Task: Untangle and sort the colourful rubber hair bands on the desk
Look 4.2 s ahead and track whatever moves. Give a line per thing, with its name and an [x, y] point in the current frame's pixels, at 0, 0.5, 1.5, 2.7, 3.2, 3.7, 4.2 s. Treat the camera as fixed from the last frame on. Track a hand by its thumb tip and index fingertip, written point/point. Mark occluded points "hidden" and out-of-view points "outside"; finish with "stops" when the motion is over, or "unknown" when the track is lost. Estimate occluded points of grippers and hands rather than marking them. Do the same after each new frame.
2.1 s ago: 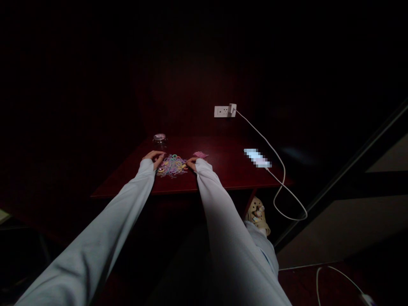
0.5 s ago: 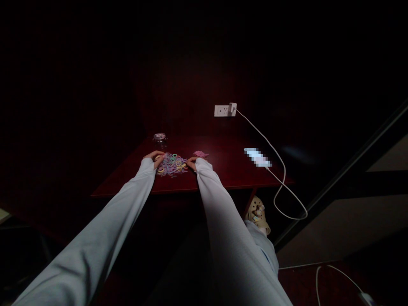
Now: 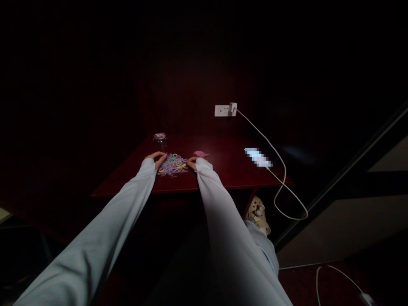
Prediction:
left hand: [166, 156]/[166, 156] [167, 156]/[166, 160] [173, 165]/[174, 163] [174, 166]/[175, 159] [172, 163]/[174, 157] [175, 167]/[175, 157] [171, 163]/[173, 158]

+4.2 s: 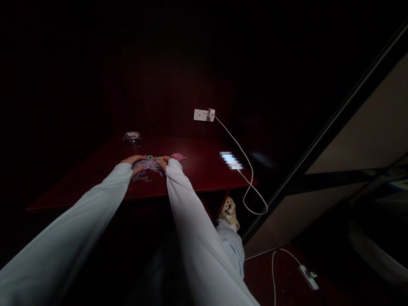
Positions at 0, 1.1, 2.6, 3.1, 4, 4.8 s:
left hand: [146, 165]/[148, 160] [126, 155]/[131, 155] [145, 161]/[148, 160] [143, 159]/[151, 159] [140, 166]/[144, 162] [144, 168]/[146, 163]
right hand: [156, 160]/[155, 159] [154, 160]/[154, 153] [145, 179]/[149, 160] [151, 180]/[150, 167] [152, 172]/[146, 169] [155, 181]/[147, 171]

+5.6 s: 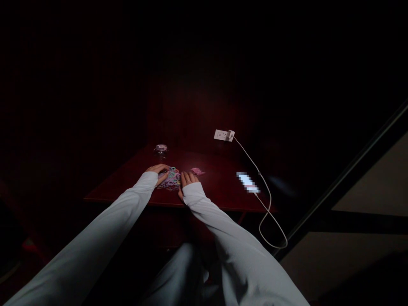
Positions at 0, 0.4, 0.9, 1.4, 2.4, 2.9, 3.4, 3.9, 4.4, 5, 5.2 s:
left hand: [168, 173]/[169, 171] [170, 178]/[172, 174] [150, 162]/[154, 163] [164, 163]/[167, 168] [165, 169]/[165, 171] [168, 180]/[169, 178] [168, 176]/[167, 177] stops
right hand: [179, 188]/[180, 174] [176, 191]/[176, 178] [180, 189]/[184, 177] [173, 188]/[179, 179] [180, 179]/[178, 171] [172, 190]/[172, 178] [172, 191]/[173, 177] [171, 191]/[170, 177] [170, 192]/[169, 177] [170, 191]/[171, 177] [171, 191]/[173, 177]

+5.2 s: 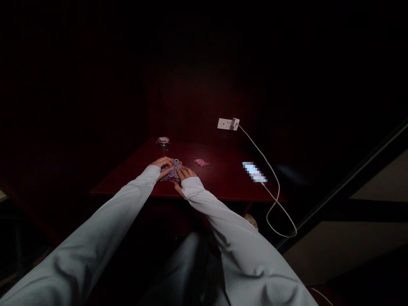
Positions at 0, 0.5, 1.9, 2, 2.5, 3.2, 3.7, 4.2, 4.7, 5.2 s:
left hand: [172, 167]/[171, 169] [174, 168]/[175, 169] [170, 164]/[171, 164] [164, 157]/[166, 160] [162, 157]/[163, 164] [164, 168]/[162, 167] [161, 164]/[161, 167] [161, 163]/[160, 166] [162, 164]/[161, 166] [164, 173]/[157, 176]
right hand: [175, 183]/[176, 169] [180, 171]/[178, 163] [180, 176]/[180, 171] [181, 175]/[180, 170] [180, 176]/[180, 171] [179, 177]/[179, 172] [178, 178]/[178, 173] stops

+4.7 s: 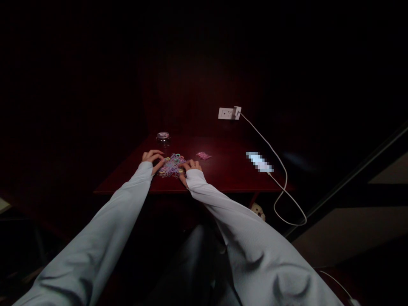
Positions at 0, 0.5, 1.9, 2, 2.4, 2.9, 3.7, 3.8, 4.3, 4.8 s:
left hand: [163, 160]/[163, 162] [166, 169]/[159, 172] [169, 162]/[170, 165] [170, 162]/[171, 164] [168, 160]/[168, 162] [170, 161]/[169, 162] [174, 160]/[175, 162] stops
right hand: [181, 174]/[178, 167] [180, 175]/[177, 168] [176, 179]/[170, 167] [175, 178]/[170, 166] [177, 178]/[172, 165] [177, 178]/[173, 165] [200, 161]/[201, 153] [200, 161]/[200, 154] [179, 174]/[174, 163] [181, 172]/[178, 161]

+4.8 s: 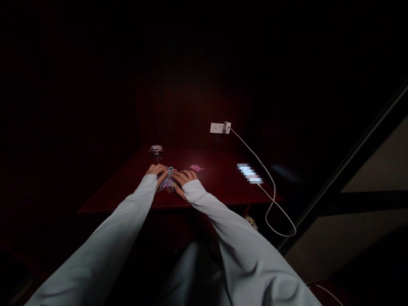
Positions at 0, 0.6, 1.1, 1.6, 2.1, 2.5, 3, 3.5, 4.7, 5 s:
left hand: [167, 170]/[167, 174] [168, 171]/[167, 174] [167, 171]/[166, 175] [167, 170]/[167, 174] [166, 171]/[166, 174] [166, 171]/[166, 174] [161, 169]/[162, 173] [158, 169]/[156, 173] [152, 181]/[155, 179] [157, 186]/[162, 176]
right hand: [173, 186]/[170, 175] [173, 186]/[168, 178] [174, 187]/[168, 178] [174, 187]/[169, 177] [174, 187]/[171, 176] [176, 186]/[172, 175] [192, 178]/[195, 170] [193, 179]/[195, 174] [182, 188]/[178, 183] [180, 190]/[176, 187]

